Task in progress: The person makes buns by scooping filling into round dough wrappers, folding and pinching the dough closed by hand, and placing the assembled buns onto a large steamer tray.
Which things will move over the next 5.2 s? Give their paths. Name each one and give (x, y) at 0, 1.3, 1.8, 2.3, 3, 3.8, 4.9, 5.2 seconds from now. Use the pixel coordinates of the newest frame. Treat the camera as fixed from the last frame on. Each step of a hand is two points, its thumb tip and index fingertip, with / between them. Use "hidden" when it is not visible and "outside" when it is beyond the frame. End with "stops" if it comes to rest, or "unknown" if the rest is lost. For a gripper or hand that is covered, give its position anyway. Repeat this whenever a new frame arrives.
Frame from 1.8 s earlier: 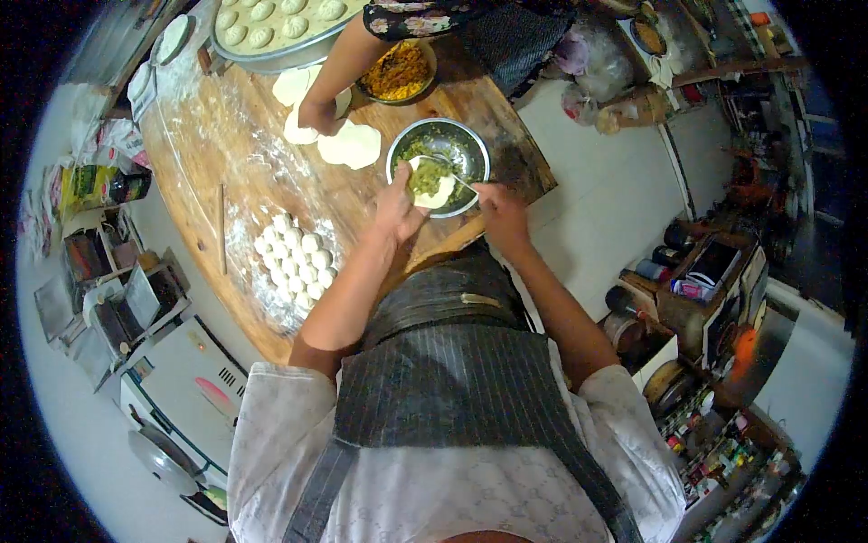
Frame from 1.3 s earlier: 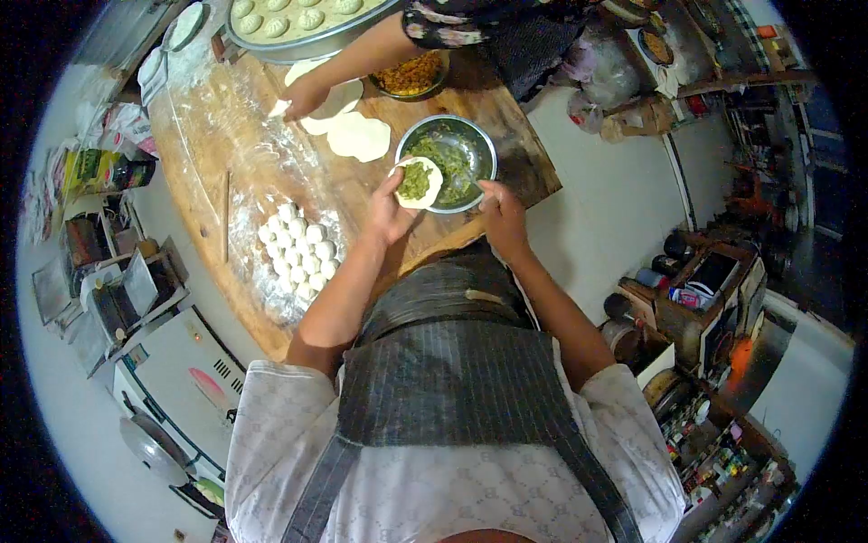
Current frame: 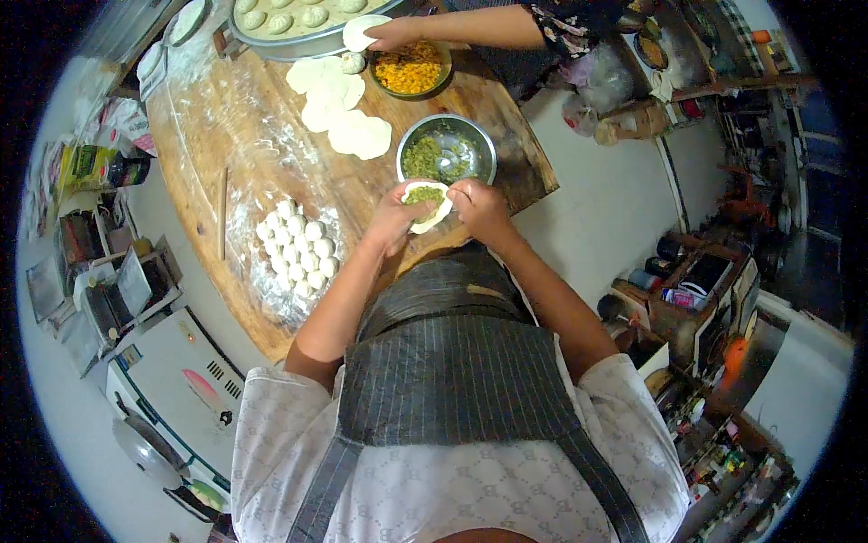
dough wrapper folded into a bun: (426, 205) (416, 180) (416, 190) (417, 201) (412, 187) (417, 198) (421, 211) (415, 194)
left hand: (435, 205)/(436, 187) (431, 184)/(427, 165) (428, 190)/(425, 173) (421, 187)/(430, 180) (418, 182)/(418, 170) (417, 187)/(429, 179) (424, 196)/(434, 187) (393, 171)/(425, 173)
right hand: (449, 194)/(453, 192) (444, 184)/(446, 178) (439, 189)/(441, 185) (433, 193)/(431, 185) (432, 188)/(439, 183) (434, 193)/(434, 185) (431, 197)/(428, 189) (433, 189)/(437, 187)

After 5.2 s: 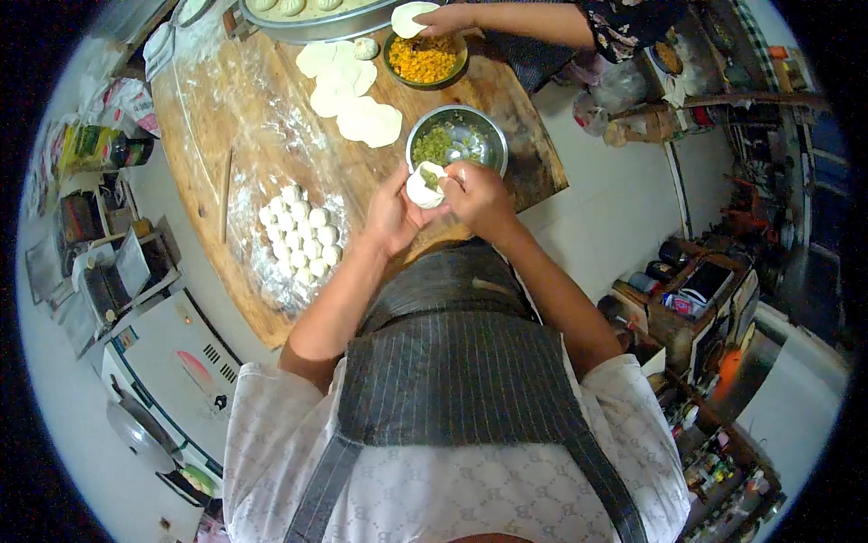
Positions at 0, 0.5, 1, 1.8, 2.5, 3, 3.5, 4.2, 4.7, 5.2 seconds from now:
dough wrapper folded into a bun: (426, 186) (424, 196) (427, 193) (426, 192) (422, 201) (423, 205) (423, 212) (413, 200) (419, 179) (425, 182)
left hand: (405, 161)/(437, 164) (410, 169)/(435, 179) (413, 171)/(436, 172) (414, 164)/(442, 167) (427, 170)/(441, 184) (423, 172)/(439, 185) (421, 190)/(436, 198) (407, 173)/(427, 187) (408, 155)/(430, 166) (413, 153)/(434, 164)
right hand: (445, 182)/(449, 179) (441, 185)/(444, 182) (444, 184)/(442, 178) (444, 181)/(438, 177) (434, 201)/(437, 190) (430, 202)/(433, 193) (430, 201)/(424, 195) (465, 159)/(469, 159) (432, 169)/(434, 167) (429, 173)/(432, 169)

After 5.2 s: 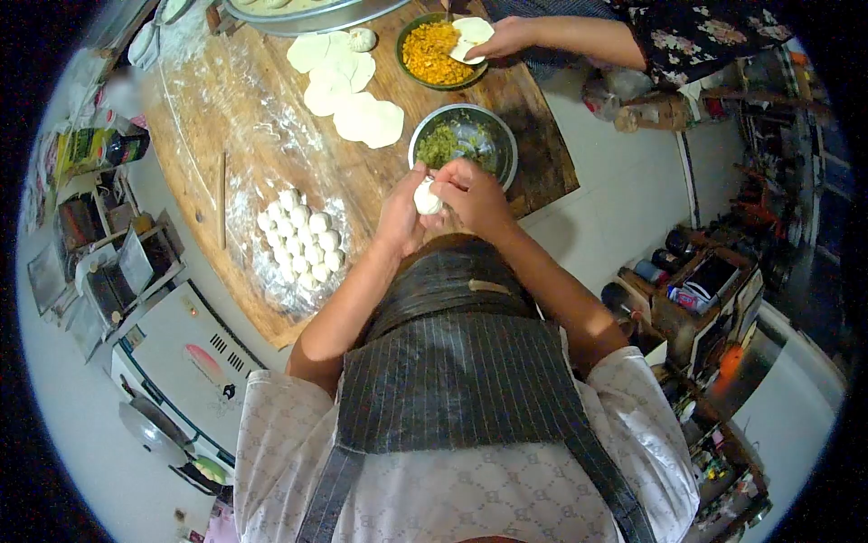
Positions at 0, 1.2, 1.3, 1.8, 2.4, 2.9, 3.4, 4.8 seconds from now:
dough wrapper folded into a bun: (429, 197) outside outside outside outside hidden hidden hidden
dough wrapper folded into a bun: (323, 98) (323, 98) (323, 98) (323, 98) (323, 98) (323, 98) (332, 85) (413, 194)
metal spoon: (477, 160) (477, 160) (477, 160) (477, 160) (470, 176) (485, 189) (476, 180) (473, 170)
left hand: (415, 165)/(439, 177) (298, 155)/(324, 147) (302, 165)/(326, 158) (296, 160)/(320, 154) (303, 130)/(312, 133) (307, 98)/(299, 92) (328, 89)/(315, 90) (400, 179)/(415, 174)
right hand: (434, 188)/(437, 182) outside outside outside (455, 159)/(465, 164) (498, 209)/(514, 211) (488, 200)/(497, 202) (482, 177)/(480, 178)

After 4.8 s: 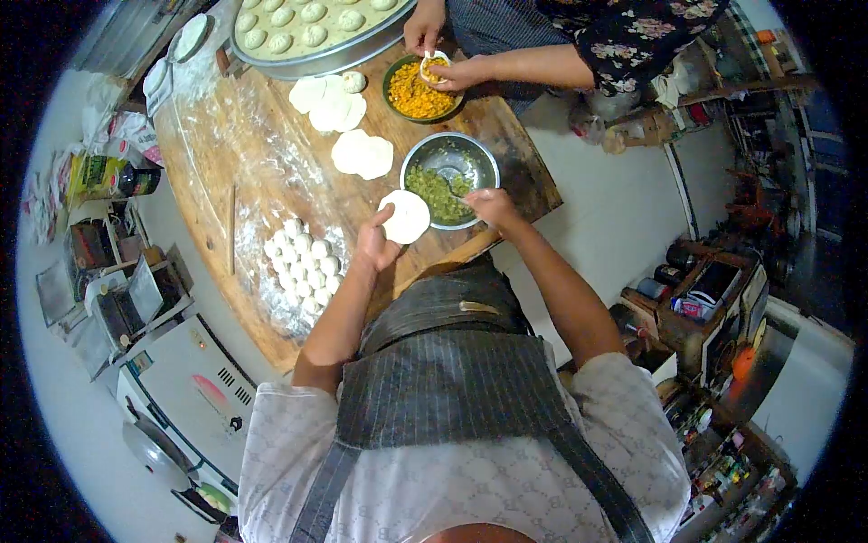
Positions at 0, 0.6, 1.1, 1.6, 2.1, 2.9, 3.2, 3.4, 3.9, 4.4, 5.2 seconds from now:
dough wrapper folded into a bun: (403, 217) (441, 197) (436, 200) (432, 203) (419, 214) (433, 241) (431, 241) (431, 244) (429, 248) (431, 210) (428, 220)
metal spoon: (458, 194) (455, 211) (459, 197) (458, 203) (459, 212) (454, 228) stops
left hand: (389, 203)/(404, 199) (420, 179)/(440, 179) unknown
right hand: (466, 200)/(466, 201) (477, 230)/(472, 218) (471, 207)/(469, 206) (478, 218)/(474, 211) (483, 219)/(479, 211) (453, 230)/(455, 230) (448, 230)/(451, 229) (451, 232)/(452, 228) (447, 230)/(449, 225) (459, 215)/(464, 212) (451, 219)/(454, 214)

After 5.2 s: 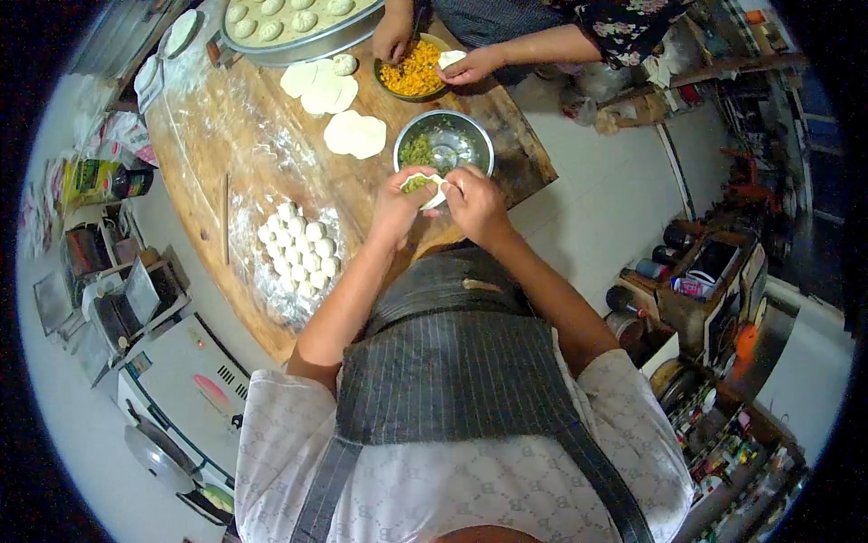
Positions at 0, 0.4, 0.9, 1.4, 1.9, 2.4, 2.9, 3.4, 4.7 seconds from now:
dough wrapper folded into a bun: (423, 190) (427, 198) (425, 206) (419, 172) (421, 185) stops
left hand: (433, 186)/(433, 173) (431, 186)/(439, 178) (428, 182)/(437, 181) (428, 168)/(425, 155) (425, 175)/(427, 163) (421, 182)/(430, 174) (403, 162)/(432, 173) (405, 169)/(429, 172) (405, 168)/(429, 166)
right hand: (446, 188)/(449, 183) (441, 191)/(440, 185) (438, 190)/(440, 186) (441, 179)/(447, 174) (435, 181)/(439, 171) (431, 189)/(431, 176) (437, 182)/(438, 176) (433, 186)/(436, 184) (433, 179)/(435, 177)

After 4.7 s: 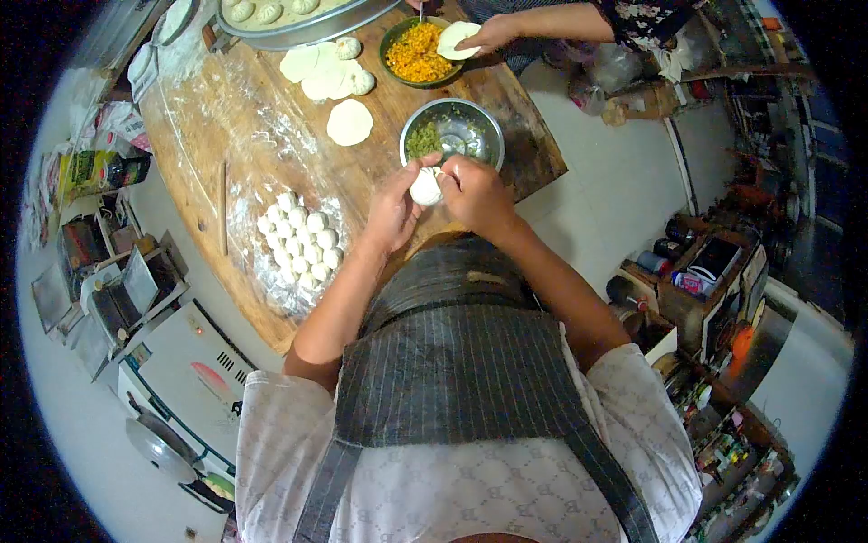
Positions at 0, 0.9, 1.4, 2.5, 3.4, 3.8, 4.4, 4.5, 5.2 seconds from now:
dough wrapper folded into a bun: (426, 186) (413, 195) (414, 202) (399, 189) (409, 182) (390, 165) outside outside outside
left hand: (414, 163)/(439, 161) (410, 161)/(429, 171) (409, 174)/(426, 181) (389, 164)/(411, 169) (396, 158)/(415, 166) (368, 138)/(400, 142) (306, 128)/(344, 121) (305, 134)/(335, 123) (302, 142)/(312, 138)
right hand: (444, 175)/(445, 172) (422, 194)/(424, 187) (424, 199)/(422, 191) (462, 145)/(462, 141) (414, 177)/(420, 174) (401, 175)/(398, 135) (343, 14)/outside outside outside

